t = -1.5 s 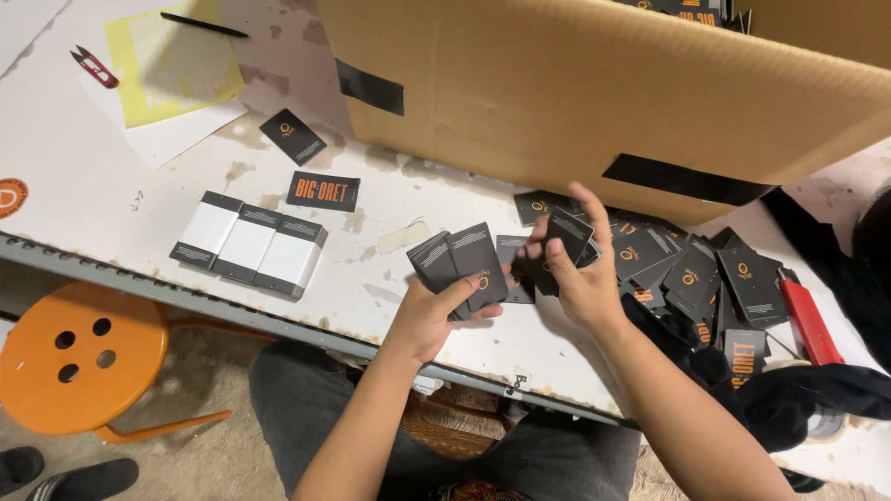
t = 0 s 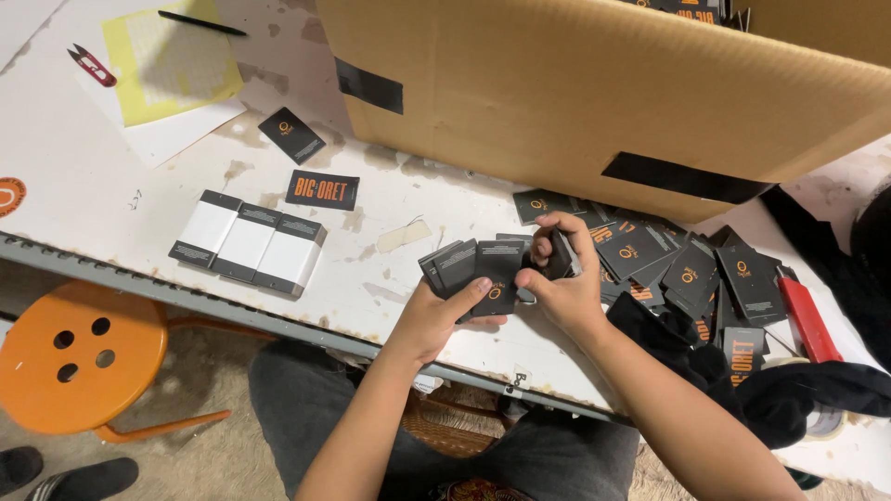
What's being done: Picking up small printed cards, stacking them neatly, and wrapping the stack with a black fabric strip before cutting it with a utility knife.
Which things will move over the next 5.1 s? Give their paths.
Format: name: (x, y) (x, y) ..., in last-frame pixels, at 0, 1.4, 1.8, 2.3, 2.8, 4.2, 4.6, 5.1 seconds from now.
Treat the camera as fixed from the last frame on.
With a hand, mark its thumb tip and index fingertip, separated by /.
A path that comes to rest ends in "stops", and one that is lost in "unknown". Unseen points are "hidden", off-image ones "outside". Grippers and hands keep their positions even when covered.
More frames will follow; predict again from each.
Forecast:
stack of black printed cards: (560, 257) (530, 268) (557, 264) (523, 275) (555, 264) (534, 275) (554, 265) (542, 300)
black card with orange logo: (510, 264) (510, 264) (510, 264) (510, 264) (510, 264) (510, 264) (510, 264) (496, 248)
left hand: (486, 282)/(498, 270) (469, 284)/(495, 272) (481, 278)/(497, 268) (486, 283)/(510, 301) (485, 277)/(501, 268) (483, 290)/(506, 288) (476, 266)/(495, 249) (529, 360)/(473, 249)
right hand: (517, 281)/(544, 223) (510, 272)/(524, 227) (523, 264)/(548, 255) (487, 315)/(512, 224) (520, 293)/(539, 251) (509, 278)/(518, 239) (518, 303)/(531, 244) (507, 299)/(514, 244)

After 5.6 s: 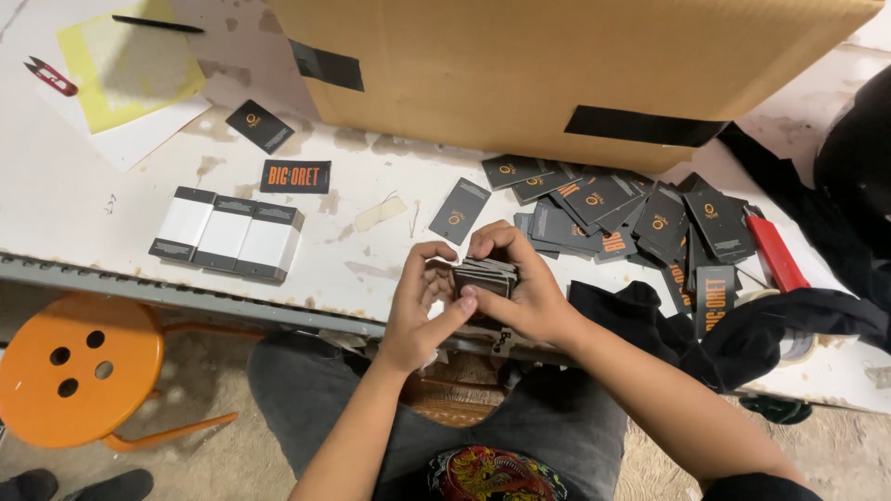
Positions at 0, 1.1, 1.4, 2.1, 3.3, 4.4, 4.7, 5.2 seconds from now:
stack of black printed cards: (486, 281) (493, 402) (508, 408) (512, 365) (499, 338) (524, 400) (530, 395) (520, 382)
black printed card: hidden hidden hidden hidden (622, 261) (535, 402) (536, 396) (525, 382)
left hand: (469, 304)/(450, 257) (492, 381)/(508, 355) (501, 370)/(524, 345) (502, 371)/(548, 342) (481, 321)/(531, 317) (530, 408)/(557, 369) (527, 410)/(562, 379) (506, 393)/(548, 358)
right hand: (466, 288)/(481, 255) (479, 437)/(452, 328) (521, 439)/(459, 337) (541, 461)/(526, 285) (648, 272)/(650, 280) (516, 444)/(513, 328) (553, 499)/(518, 327) (679, 255)/(677, 262)

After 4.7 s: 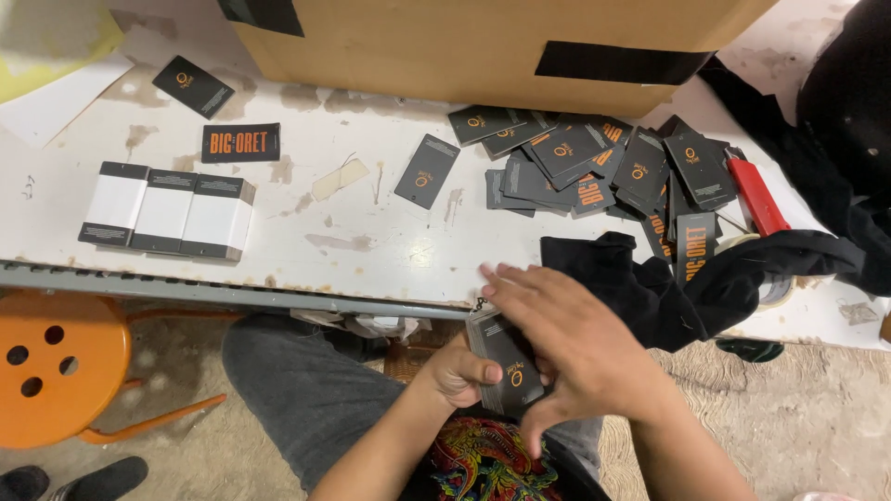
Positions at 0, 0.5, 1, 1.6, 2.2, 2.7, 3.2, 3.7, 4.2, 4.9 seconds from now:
stack of black printed cards: (504, 360) (493, 347) (495, 337) (488, 335) (487, 338) (493, 345) (491, 345) (476, 358) (468, 379) (477, 365)
black card with barcode sticker: hidden hidden (649, 190) (537, 328) (526, 310) (505, 343) (501, 345) (487, 359) hidden hidden
black printed card: (510, 360) (499, 347) (501, 337) (492, 334) (495, 337) hidden hidden hidden hidden hidden
left hand: (502, 375)/(538, 340) (479, 360)/(522, 321) (481, 346)/(523, 310) (479, 339)/(523, 306) (474, 327)/(531, 303) (486, 332)/(533, 312) (493, 348)/(518, 316) (483, 356)/(495, 333) (474, 352)/(488, 313) (496, 392)/(515, 320)
right hand: (527, 464)/(487, 290) (657, 205)/(655, 212) (675, 188)/(665, 203) (593, 345)/(604, 339) (574, 290)/(568, 279) (515, 305)/(507, 293) (478, 401)/(481, 272) (485, 403)/(453, 305) (461, 426)/(421, 312) (495, 415)/(459, 286)

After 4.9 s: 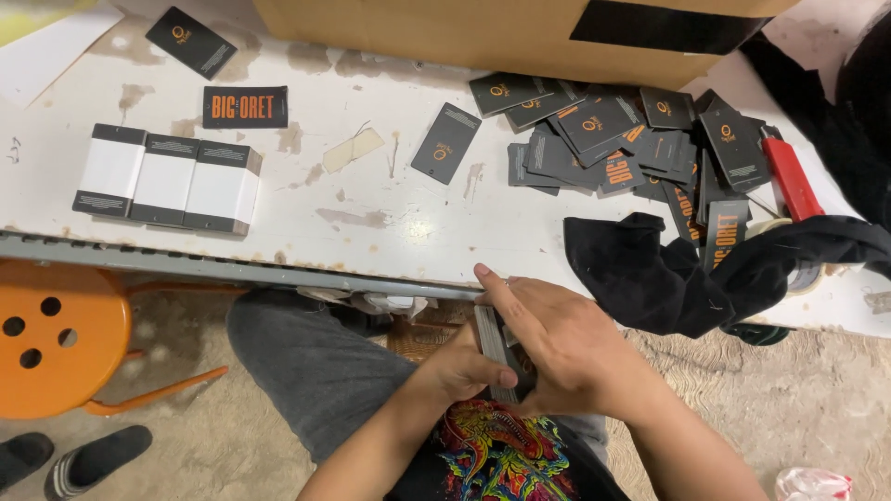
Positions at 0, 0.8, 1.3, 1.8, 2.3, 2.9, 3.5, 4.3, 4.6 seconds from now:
stack of black printed cards: (498, 351) (447, 284) (404, 206) (412, 223) (424, 239) (437, 247) stops
red utility knife: (791, 177) (887, 143) (597, 202) (538, 272) (512, 312) (515, 311) (513, 308) stops
black card with barcode sticker: hidden (455, 283) (409, 198) (420, 220) (436, 239) (450, 248) stops
left hand: (518, 379)/(535, 303) (455, 322)/(485, 266) (413, 219)/(436, 180) (428, 260)/(447, 202) (433, 276)/(460, 220) (436, 286)/(465, 224) (437, 287)/(465, 229) stops
right hand: (515, 401)/(485, 269) (865, 191)/outside (607, 234)/(594, 194) (533, 284)/(526, 282) (505, 295)/(502, 234) (505, 292)/(494, 242) stops

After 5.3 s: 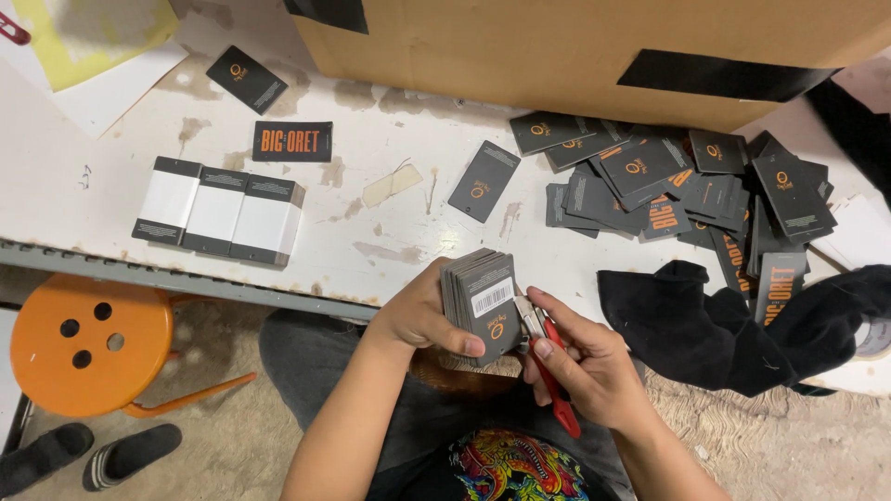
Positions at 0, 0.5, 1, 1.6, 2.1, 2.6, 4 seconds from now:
stack of black printed cards: (482, 306) (481, 304) (485, 304) (495, 305) (499, 303) (497, 280) (459, 247)
red utility knife: (548, 365) (546, 361) (553, 358) (556, 357) (583, 349) (582, 335) (695, 239)
black card with barcode sticker: (493, 309) (493, 307) (498, 307) (509, 308) (514, 306) (546, 268) (531, 267)
left hand: (481, 349)/(508, 297) (482, 348)/(508, 292) (488, 346)/(513, 290) (498, 348)/(523, 297) (504, 345)/(528, 303) (523, 318)/(534, 267) (482, 252)/(485, 220)
right hand: (541, 349)/(531, 291) (541, 346)/(531, 291) (544, 341)/(534, 286) (548, 340)/(538, 287) (589, 337)/(592, 268) (589, 305)/(587, 238) (550, 277)/(520, 269)

